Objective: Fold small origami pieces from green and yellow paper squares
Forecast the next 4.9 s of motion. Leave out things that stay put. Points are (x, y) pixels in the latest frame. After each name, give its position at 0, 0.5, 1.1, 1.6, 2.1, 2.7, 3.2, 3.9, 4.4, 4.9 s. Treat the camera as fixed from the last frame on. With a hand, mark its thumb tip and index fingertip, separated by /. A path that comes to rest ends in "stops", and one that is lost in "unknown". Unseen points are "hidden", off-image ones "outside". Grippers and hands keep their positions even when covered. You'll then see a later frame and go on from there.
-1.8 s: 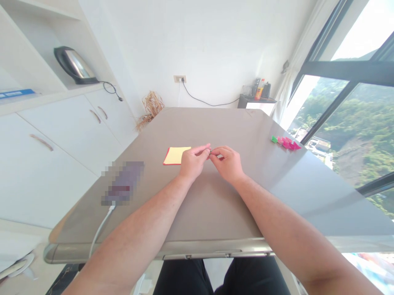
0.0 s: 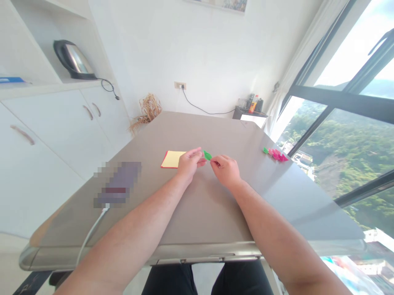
green origami piece: (208, 156) (265, 152) (272, 156) stops
yellow paper sheet: (174, 159) (174, 159) (174, 159) (174, 159) (174, 159) (174, 159) (174, 159) (175, 161) (176, 160) (209, 162)
left hand: (202, 153)/(202, 149) (210, 164)/(210, 163) (210, 165)/(210, 165) (211, 165)/(209, 165) (210, 165)/(209, 165) (207, 166)/(212, 169) (172, 149)/(173, 145) (170, 152)/(167, 150) (170, 151)/(168, 150) (202, 157)/(200, 158)
right hand: (215, 161)/(212, 165) (269, 157)/(267, 157) (276, 160)/(274, 159) (276, 160)/(273, 158) (261, 159)/(257, 160) (210, 170)/(211, 175) (191, 160)/(190, 156) (188, 162)/(190, 159) (189, 155)/(188, 152) (220, 155)/(224, 157)

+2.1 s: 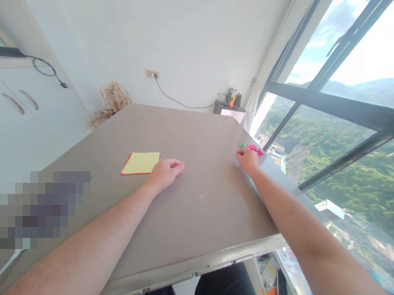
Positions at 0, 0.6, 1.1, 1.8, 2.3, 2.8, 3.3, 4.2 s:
yellow paper sheet: (142, 163) (142, 163) (142, 163) (141, 166) (143, 164) (180, 165) (184, 160) (191, 162)
left hand: (184, 167)/(184, 167) (180, 169)/(186, 172) (136, 152)/(138, 147) (133, 156)/(129, 153) (134, 154)/(131, 153) (173, 160)/(171, 161) (176, 163)/(172, 163) (182, 160)/(177, 159)
right hand: (238, 156)/(235, 157) (185, 173)/(185, 178) (162, 162)/(161, 158) (159, 165)/(162, 161) (160, 157)/(159, 154) (193, 156)/(199, 158) (198, 169)/(193, 158) (196, 162)/(201, 166)

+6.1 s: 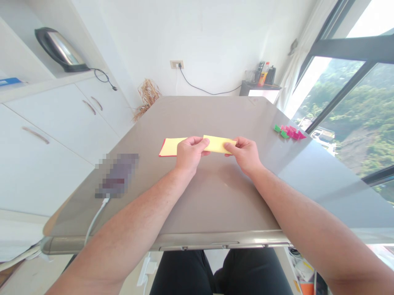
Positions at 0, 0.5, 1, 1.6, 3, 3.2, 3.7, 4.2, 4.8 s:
yellow paper sheet: (219, 144) (219, 144) (218, 152) (222, 165) (221, 153) (222, 153) (223, 150) (226, 147) (228, 144)
left hand: (211, 138)/(208, 142) (210, 138)/(208, 143) (212, 143)/(209, 147) (218, 153)/(214, 157) (215, 142)/(214, 147) (222, 146)/(218, 151) (223, 152)/(221, 156) (221, 158)/(219, 160) (224, 159)/(222, 159)
right hand: (224, 144)/(229, 149) (224, 144)/(228, 149) (227, 142)/(226, 138) (217, 157)/(224, 161) (222, 144)/(227, 150) (223, 144)/(228, 151) (226, 142)/(231, 148) (230, 140)/(234, 146) (232, 137)/(236, 144)

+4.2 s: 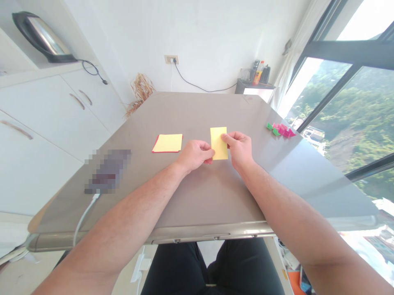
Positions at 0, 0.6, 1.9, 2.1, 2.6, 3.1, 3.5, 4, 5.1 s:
yellow paper sheet: (219, 143) (221, 140) (203, 144) (204, 144) (208, 151) (207, 152) (212, 147) (208, 162) (211, 153)
left hand: (214, 154)/(212, 156) (217, 155)/(215, 155) (196, 139)/(195, 140) (198, 138)/(196, 140) (208, 145)/(209, 147) (201, 146)/(202, 151) (187, 140)/(187, 143) (200, 158)/(206, 156) (208, 151)/(209, 153)
right hand: (223, 136)/(226, 142) (224, 133)/(228, 140) (228, 139)/(230, 141) (216, 137)/(218, 138) (214, 146)/(213, 150) (216, 147)/(215, 150) (223, 144)/(223, 146) (216, 157)/(216, 158) (217, 149)/(214, 149)

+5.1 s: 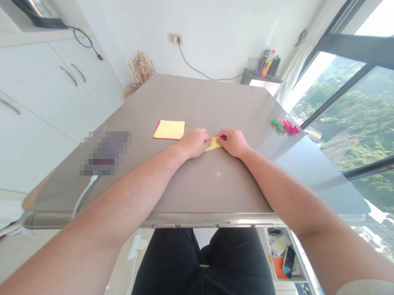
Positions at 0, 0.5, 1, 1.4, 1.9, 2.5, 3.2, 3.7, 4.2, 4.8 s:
right hand: (220, 140)/(216, 140) (221, 142)/(214, 145) (221, 143)/(214, 146) (220, 144)/(214, 146) (219, 143)/(214, 147) (222, 144)/(214, 147) (231, 145)/(223, 149) (229, 144)/(218, 141) (230, 144)/(223, 150) (224, 144)/(212, 145)

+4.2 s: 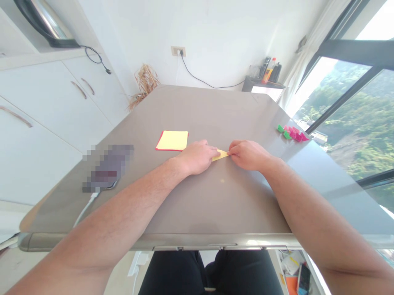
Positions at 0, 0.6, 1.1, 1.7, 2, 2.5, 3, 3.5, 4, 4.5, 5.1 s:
left hand: (211, 158)/(217, 161) (211, 158)/(219, 156) (210, 158)/(221, 158) (211, 157)/(213, 159) (212, 157)/(215, 158) (212, 159)/(215, 159) (212, 162)/(217, 165) (214, 162)/(220, 165) (213, 165)/(221, 169) stops
right hand: (235, 154)/(228, 160) (229, 153)/(217, 155) (239, 156)/(227, 159) (223, 160)/(220, 160) (224, 156)/(224, 150) (229, 160)/(220, 146) (227, 157)/(225, 160) (226, 154)/(227, 156) stops

